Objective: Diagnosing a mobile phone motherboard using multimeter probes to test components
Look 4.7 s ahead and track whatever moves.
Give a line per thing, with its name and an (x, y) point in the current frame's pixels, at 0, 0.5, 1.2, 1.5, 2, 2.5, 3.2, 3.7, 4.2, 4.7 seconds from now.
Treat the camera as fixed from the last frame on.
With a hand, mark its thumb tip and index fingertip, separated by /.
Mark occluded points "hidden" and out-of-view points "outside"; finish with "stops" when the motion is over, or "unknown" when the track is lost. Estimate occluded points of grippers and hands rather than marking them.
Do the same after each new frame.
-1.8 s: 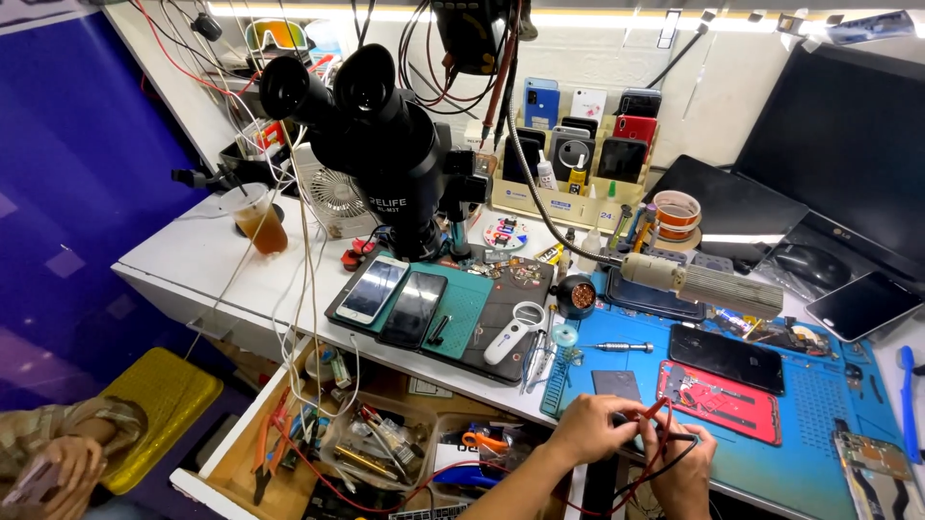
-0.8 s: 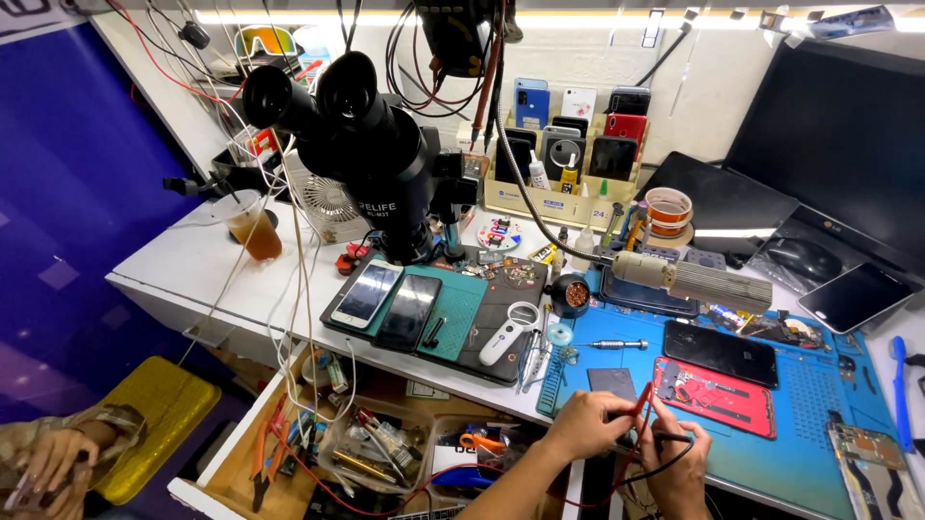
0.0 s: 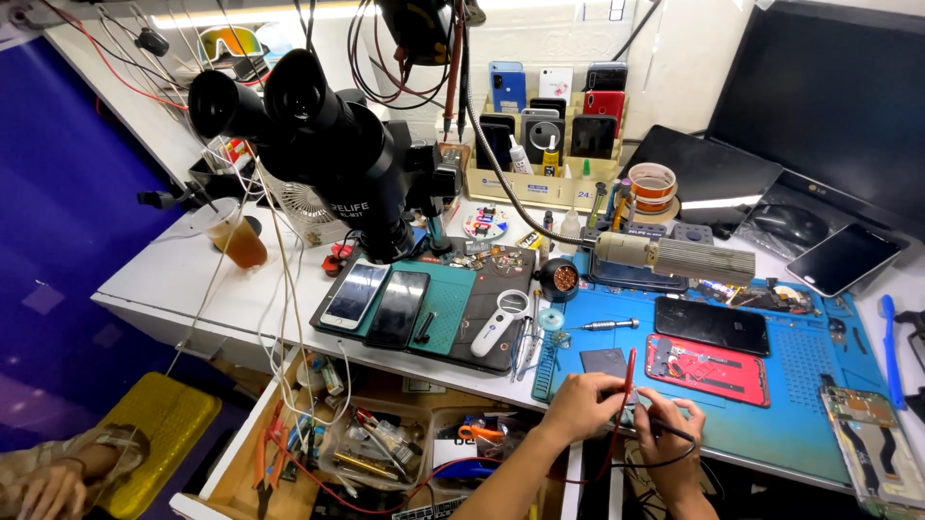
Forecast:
right hand: (635, 408)/(639, 391) (636, 409)/(642, 384) (637, 407)/(642, 381) (638, 407)/(645, 381) (637, 408)/(650, 377) (636, 408)/(651, 376) (638, 405)/(661, 373) stops

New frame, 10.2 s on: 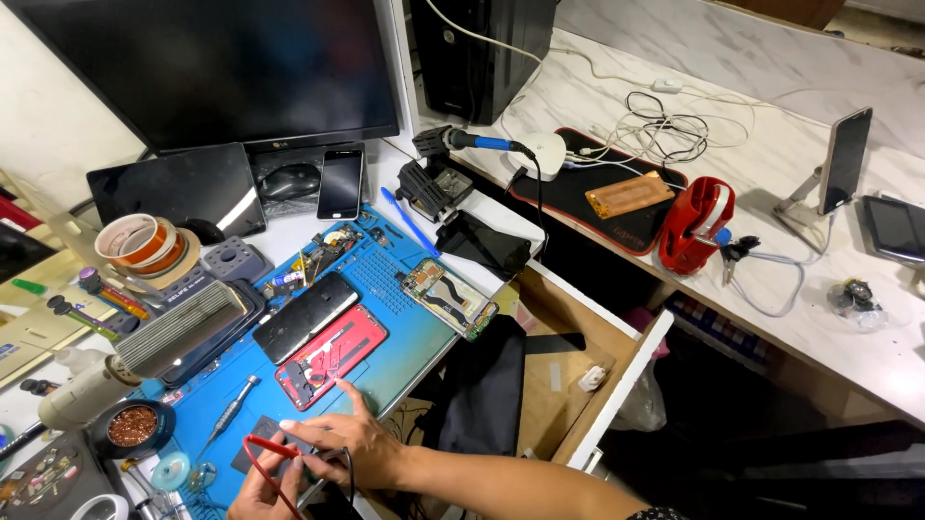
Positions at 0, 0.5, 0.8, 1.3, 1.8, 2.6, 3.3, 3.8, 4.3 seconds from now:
black multimeter probe: (325, 455) (326, 454) (326, 451) (340, 444) (337, 442) stops

